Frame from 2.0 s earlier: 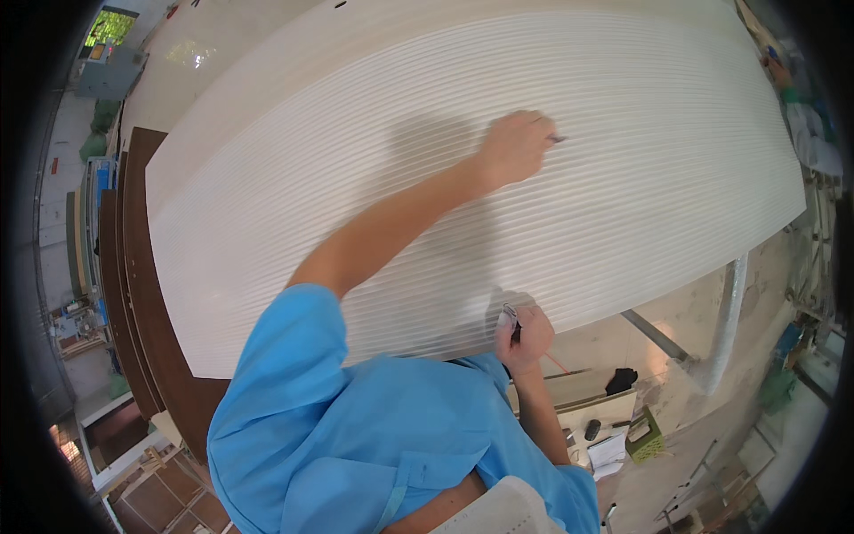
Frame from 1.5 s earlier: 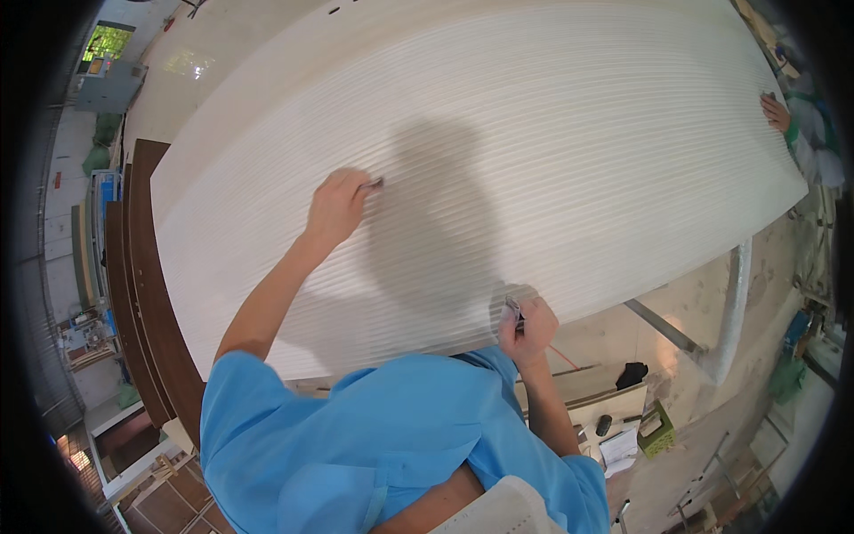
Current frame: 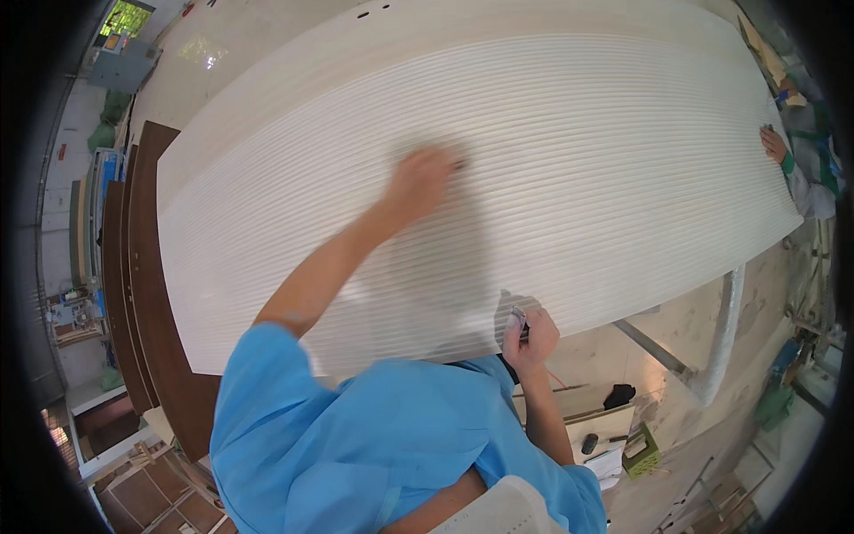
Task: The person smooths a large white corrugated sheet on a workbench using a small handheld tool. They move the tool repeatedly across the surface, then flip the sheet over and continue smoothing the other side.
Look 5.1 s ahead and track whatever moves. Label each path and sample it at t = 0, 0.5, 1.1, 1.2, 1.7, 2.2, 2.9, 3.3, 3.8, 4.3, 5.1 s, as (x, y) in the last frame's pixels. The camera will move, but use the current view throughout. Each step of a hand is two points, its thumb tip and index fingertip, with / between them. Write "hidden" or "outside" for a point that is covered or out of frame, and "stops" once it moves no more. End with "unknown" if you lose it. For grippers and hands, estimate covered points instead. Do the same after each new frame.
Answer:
small folded gray sanding strip: (456, 166) (523, 146) (410, 174) (499, 149) (392, 175) (565, 134) (352, 183) (626, 120) (380, 167) (504, 135) (524, 177)
left hand: (451, 169)/(454, 166) (511, 145)/(516, 145) (405, 175)/(408, 172) (485, 154)/(492, 151) (394, 176)/(394, 171) (550, 134)/(558, 133) (350, 183)/(355, 179) (614, 120)/(613, 118) (379, 166)/(378, 163) (492, 137)/(498, 133) (520, 180)/(515, 178)

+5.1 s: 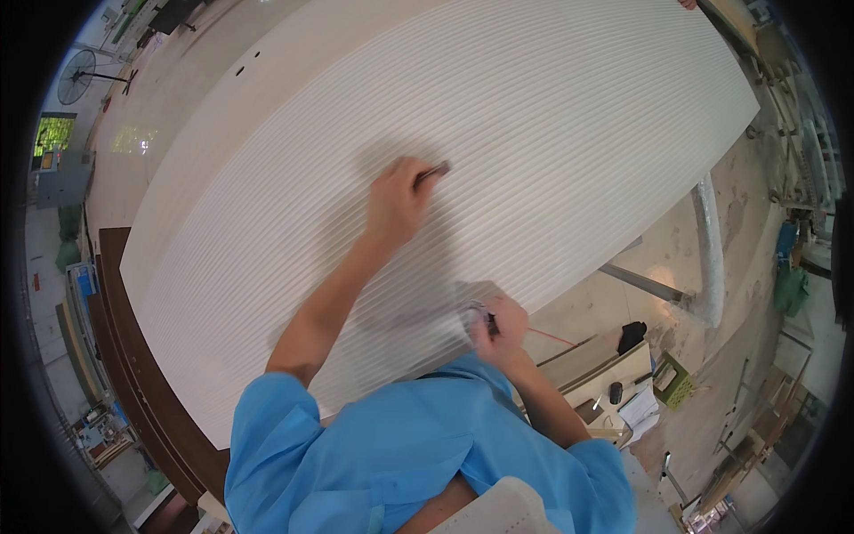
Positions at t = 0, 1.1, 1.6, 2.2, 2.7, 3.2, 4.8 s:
small folded gray sanding strip: (434, 172) (535, 128) (522, 126) (526, 124) (581, 87) (487, 121) (418, 150)
small glue bottle with nozzle: (486, 320) (543, 303) (584, 250) (596, 248) (591, 250) (594, 253) (591, 259)
left hand: (430, 177)/(424, 176) (530, 137)/(535, 131) (517, 129)/(515, 126) (516, 126)/(514, 127) (553, 94)/(554, 94) (480, 126)/(475, 125) (456, 126)/(456, 122)
right hand: (475, 311)/(478, 305) (530, 292)/(538, 285) (576, 242)/(577, 239) (583, 240)/(585, 236) (586, 239)/(584, 237) (583, 244)/(586, 240) (584, 252)/(585, 249)

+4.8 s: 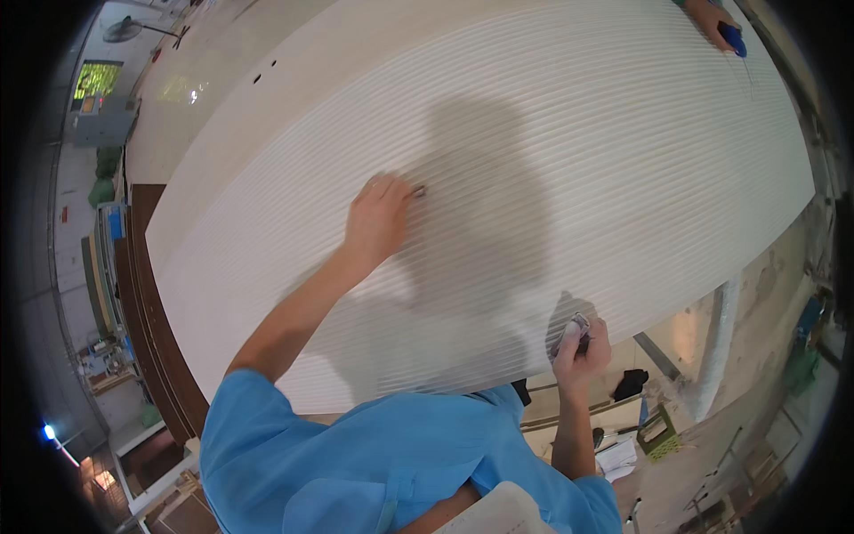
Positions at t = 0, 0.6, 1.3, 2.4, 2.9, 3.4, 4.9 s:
small folded gray sanding strip: (416, 192) (488, 136) hidden (528, 93) (520, 101) (514, 102) (426, 123)
left hand: (461, 171)/(464, 164) (483, 142)/(486, 141) (565, 110)/(575, 106) (517, 99)/(517, 99) (502, 107)/(503, 107) (499, 105)/(502, 104) (434, 118)/(440, 119)

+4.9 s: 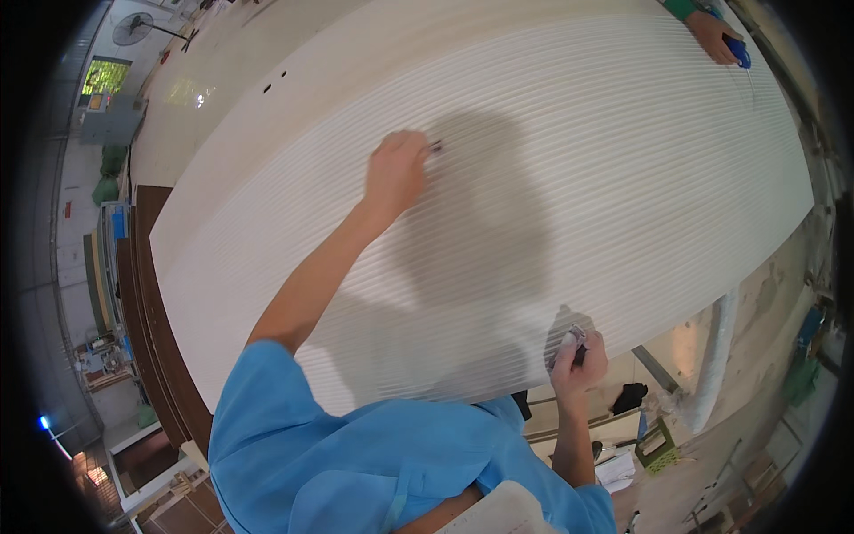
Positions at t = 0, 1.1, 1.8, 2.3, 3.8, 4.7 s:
small folded gray sanding strip: (434, 147) (559, 96) (423, 138) (447, 107) (593, 416) (419, 530)
small glue bottle with nozzle: (578, 346) (586, 349) (586, 352) (574, 342) (617, 451) hidden
left hand: (442, 142)/(447, 143) (529, 104)/(534, 105) (427, 137)/(431, 133) (435, 113)/(439, 112) (595, 417)/(591, 398) (385, 483)/(392, 470)
right hand: (573, 334)/(574, 333) (581, 337)/(583, 337) (574, 343)/(579, 337) (571, 334)/(572, 326) (627, 447)/(625, 445) (341, 397)/(323, 373)

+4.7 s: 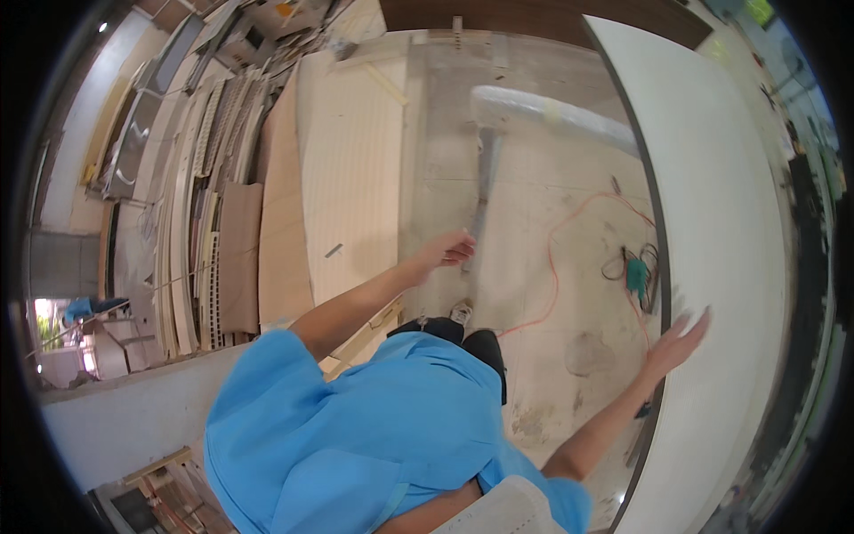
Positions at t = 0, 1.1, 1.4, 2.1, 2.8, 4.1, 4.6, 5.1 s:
large white ribbed panel: (721, 254) (693, 144) (697, 137) (710, 154) (752, 195) hidden (730, 21) (639, 55)
left hand: (460, 235)/(473, 247) (607, 35)/(598, 39) (617, 42)/(609, 57) (697, 65)/(693, 79) (727, 104)/(728, 120) unknown
right hand: (683, 317)/(701, 312) (673, 299)/(688, 312) (645, 179)/(666, 201) (583, 62)/(577, 87) (558, 59)/(542, 71) unknown

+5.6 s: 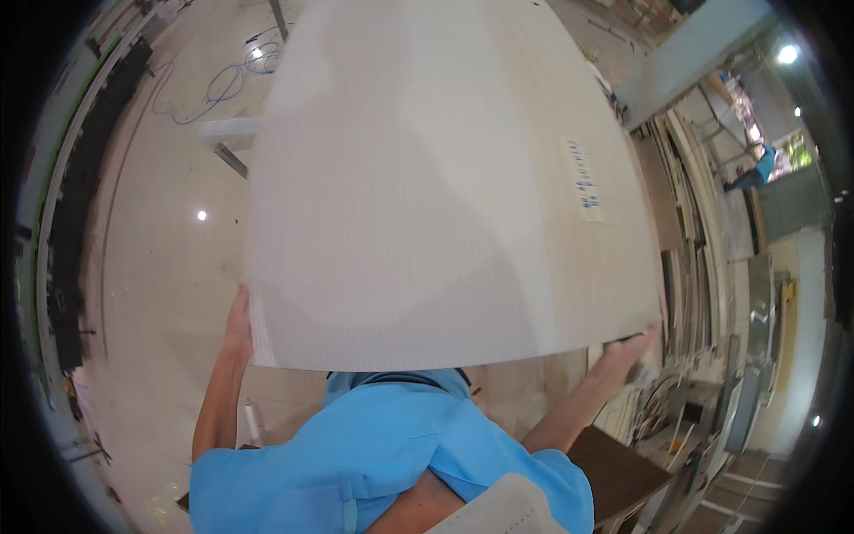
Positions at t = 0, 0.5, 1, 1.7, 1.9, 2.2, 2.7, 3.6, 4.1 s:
large white ribbed panel: (434, 160) (385, 214) (434, 165) (316, 115) stops
small glue bottle with nozzle: hidden hidden hidden hidden hidden hidden hidden (585, 107) (560, 157)
left hand: (245, 282)/(267, 283) (191, 286)/(204, 288) (478, 310)/(491, 277) (517, 250)/(506, 219) (506, 197)/(489, 174) (495, 171)/(479, 151) (501, 223)/(484, 234) (538, 260)/(539, 300) (551, 220)/(547, 245)
right hand: (657, 316)/(646, 298) (563, 339)/(549, 321) (534, 341)/(506, 330) (577, 287)/(571, 293) (579, 280)/(579, 286) (587, 232)/(588, 238) (571, 146)/(577, 149) (584, 108)/(588, 110) (565, 158)/(568, 162)

